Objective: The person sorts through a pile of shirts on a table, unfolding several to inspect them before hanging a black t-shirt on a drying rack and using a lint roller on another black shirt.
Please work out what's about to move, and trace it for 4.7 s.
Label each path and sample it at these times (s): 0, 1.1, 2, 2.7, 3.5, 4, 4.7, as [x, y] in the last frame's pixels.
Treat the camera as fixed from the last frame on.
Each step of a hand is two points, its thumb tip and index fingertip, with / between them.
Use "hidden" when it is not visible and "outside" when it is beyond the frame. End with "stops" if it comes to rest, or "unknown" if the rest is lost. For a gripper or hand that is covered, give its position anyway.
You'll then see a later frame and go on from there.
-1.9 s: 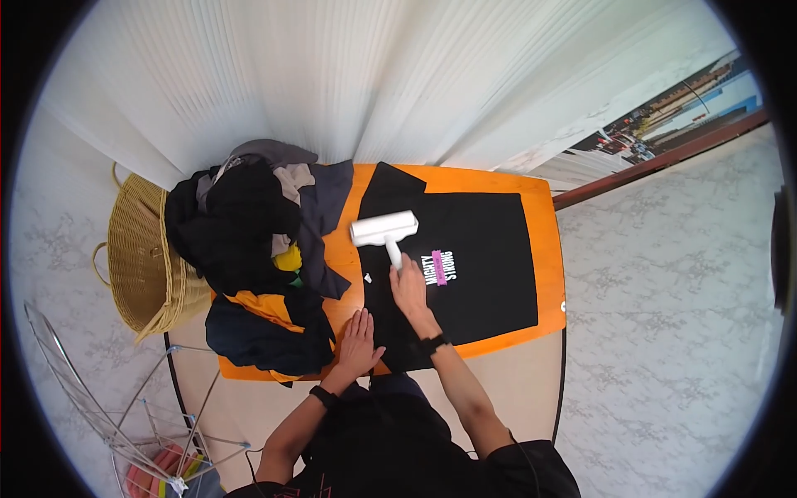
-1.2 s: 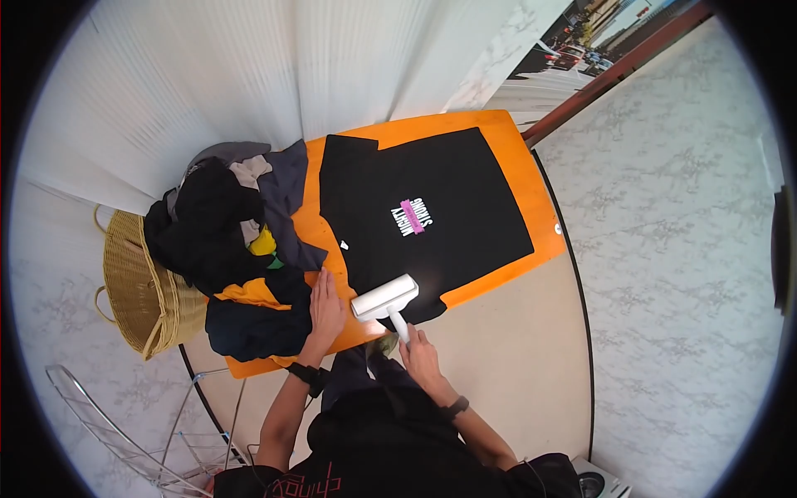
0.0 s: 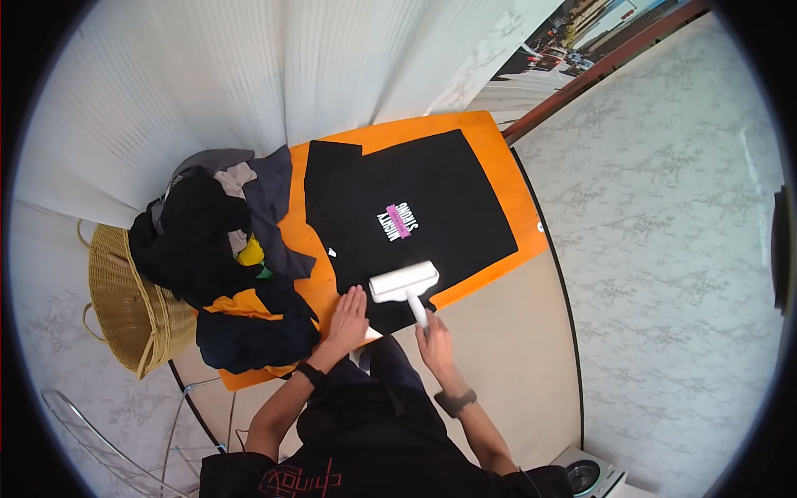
white lint roller: [406, 285] [348, 171] [422, 306] [392, 215] [370, 170] [420, 266] [423, 255]
left hand: [364, 319]/[361, 292] [381, 327]/[370, 301] [368, 296]/[361, 271] [385, 320]/[379, 296] [384, 320]/[375, 292] [372, 300]/[364, 271] [392, 314]/[393, 288]
right hand: [418, 326]/[426, 312] [365, 199]/[371, 190] [440, 344]/[446, 328] [406, 250]/[413, 237] [384, 198]/[390, 190] [434, 302]/[441, 287] [437, 291]/[444, 277]

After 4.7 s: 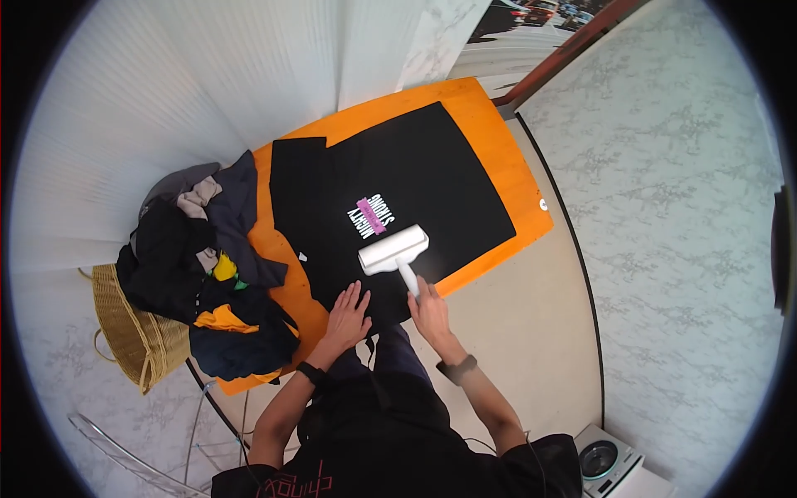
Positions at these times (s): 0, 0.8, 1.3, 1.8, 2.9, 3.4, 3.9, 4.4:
white lint roller: [395, 254] [338, 143] [377, 207] [431, 293] [362, 142] [380, 174] [441, 266] [461, 290]
left hand: [368, 317]/[368, 290] [370, 318]/[365, 293] [355, 312]/[341, 283] [367, 305]/[359, 276] [389, 316]/[389, 295] [386, 317]/[378, 289] [382, 325]/[372, 293] [389, 323]/[378, 290]
right hand: [412, 293]/[420, 277] [354, 171]/[363, 164] [398, 239]/[404, 230] [447, 332]/[456, 314] [380, 169]/[387, 160] [404, 200]/[408, 188] [463, 302]/[466, 284] [478, 326]/[483, 310]

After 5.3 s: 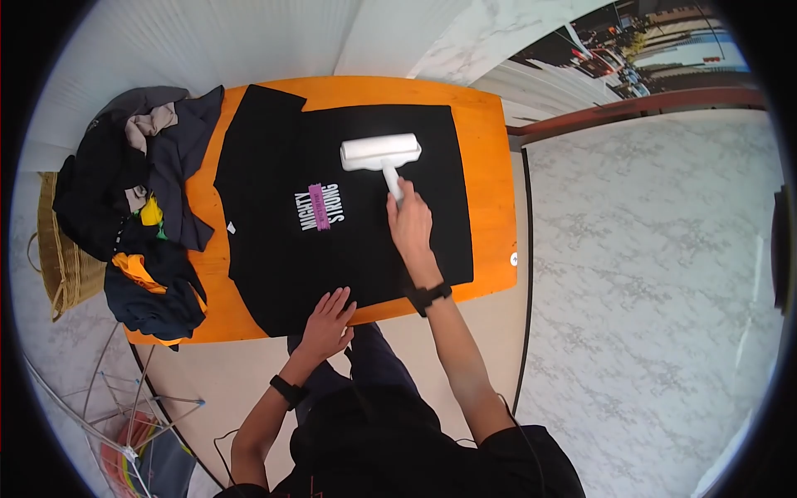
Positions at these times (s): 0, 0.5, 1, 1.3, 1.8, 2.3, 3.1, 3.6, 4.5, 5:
white lint roller: [381, 156] [376, 113] [415, 289] [425, 325] [428, 228] [407, 117] [442, 286] [469, 269] [452, 111] [466, 259]
left hand: [351, 328]/[354, 302] [351, 329]/[353, 306] [340, 319]/[339, 286] [355, 313]/[358, 282] [376, 328]/[382, 299] [377, 325]/[380, 297] unknown
right hand: [393, 195]/[402, 181] [388, 144]/[398, 135] [423, 326]/[432, 311] [425, 361]/[436, 347] [435, 270]/[445, 255] [417, 150]/[426, 140] [447, 325]/[456, 310] [465, 311]/[476, 298] [462, 141]/[469, 133] [472, 300]/[481, 286]

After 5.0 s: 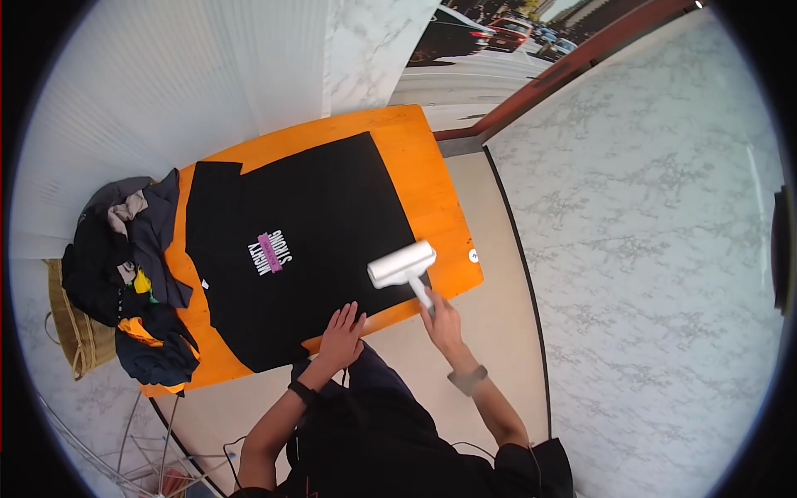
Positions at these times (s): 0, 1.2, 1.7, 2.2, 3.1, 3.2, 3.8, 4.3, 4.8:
white lint roller: [403, 268] [439, 204] [437, 206] [437, 206] [337, 180] [264, 182] [202, 174] [213, 184] [211, 198]
left hand: [360, 341]/[364, 314] [251, 353]/[236, 360] [251, 350]/[241, 356] [255, 299]/[228, 282] [209, 242]/[185, 227] [208, 242]/[184, 228] unknown
right hand: [424, 306]/[429, 290] [441, 242]/[455, 235] [416, 257]/[431, 238] [345, 233]/[351, 207] [346, 209]/[357, 199] [279, 208]/[284, 192] [202, 197]/[210, 189] [214, 207]/[222, 201] [217, 215]/[224, 207]

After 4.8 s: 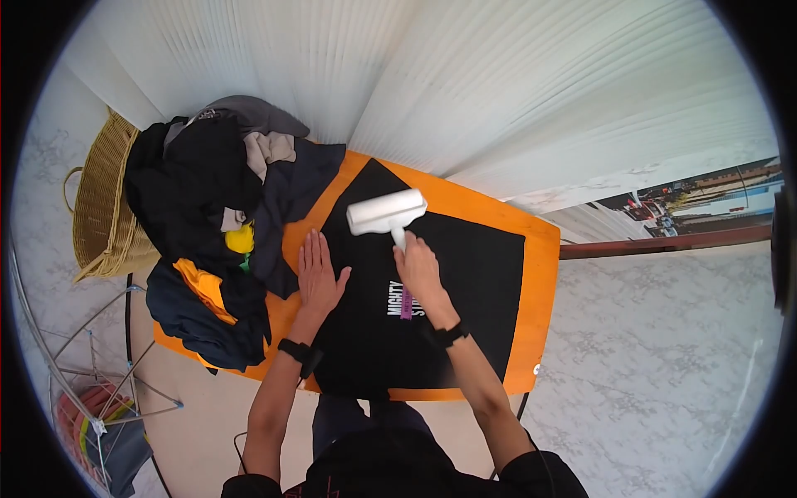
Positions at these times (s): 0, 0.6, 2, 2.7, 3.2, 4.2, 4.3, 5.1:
white lint roller: [387, 215] [369, 209] [544, 308] [544, 308] [544, 308] [551, 331] [525, 359] [398, 422]
black t-shirt with white and pink print: [418, 301] [418, 301] [422, 297] [419, 276] [424, 272] stops
left hand: [347, 266]/[321, 234] [342, 277]/[321, 246] [394, 241]/[390, 213] [406, 201]/[403, 172] [393, 258]/[389, 224] [353, 407]/[340, 385] [349, 408]/[338, 388] [335, 414]/[335, 390]
right hand: [397, 244]/[407, 240] [381, 239]/[389, 234] [517, 299]/[537, 287] unknown

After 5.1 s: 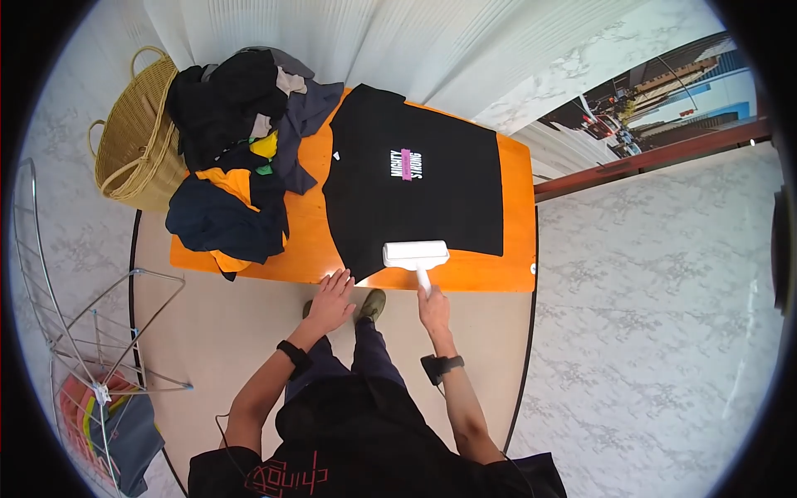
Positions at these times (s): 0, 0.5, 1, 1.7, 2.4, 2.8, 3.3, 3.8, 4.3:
white lint roller: [416, 259] [373, 251] [381, 260] [464, 283] [531, 232] [535, 239] stops
black t-shirt with white and pink print: [417, 178] [417, 178] [417, 178] [417, 178] [418, 176] [426, 177] [464, 197] [494, 232] [433, 212]
left hand: [351, 305]/[350, 277] [322, 250]/[337, 223] [323, 251]/[337, 224] [337, 254]/[329, 231] [348, 262]/[340, 269] [362, 252]/[359, 259] [369, 246]/[367, 245] [403, 57]/[408, 69] [383, 141]/[370, 133]
right hand: [418, 286]/[426, 293] [375, 284]/[384, 292] [382, 296]/[392, 303] [455, 315]/[462, 322] [522, 257]/[529, 257] [501, 247]/[509, 251] [541, 243]/[537, 251] [597, 198]/[582, 193] [493, 183]/[495, 178]

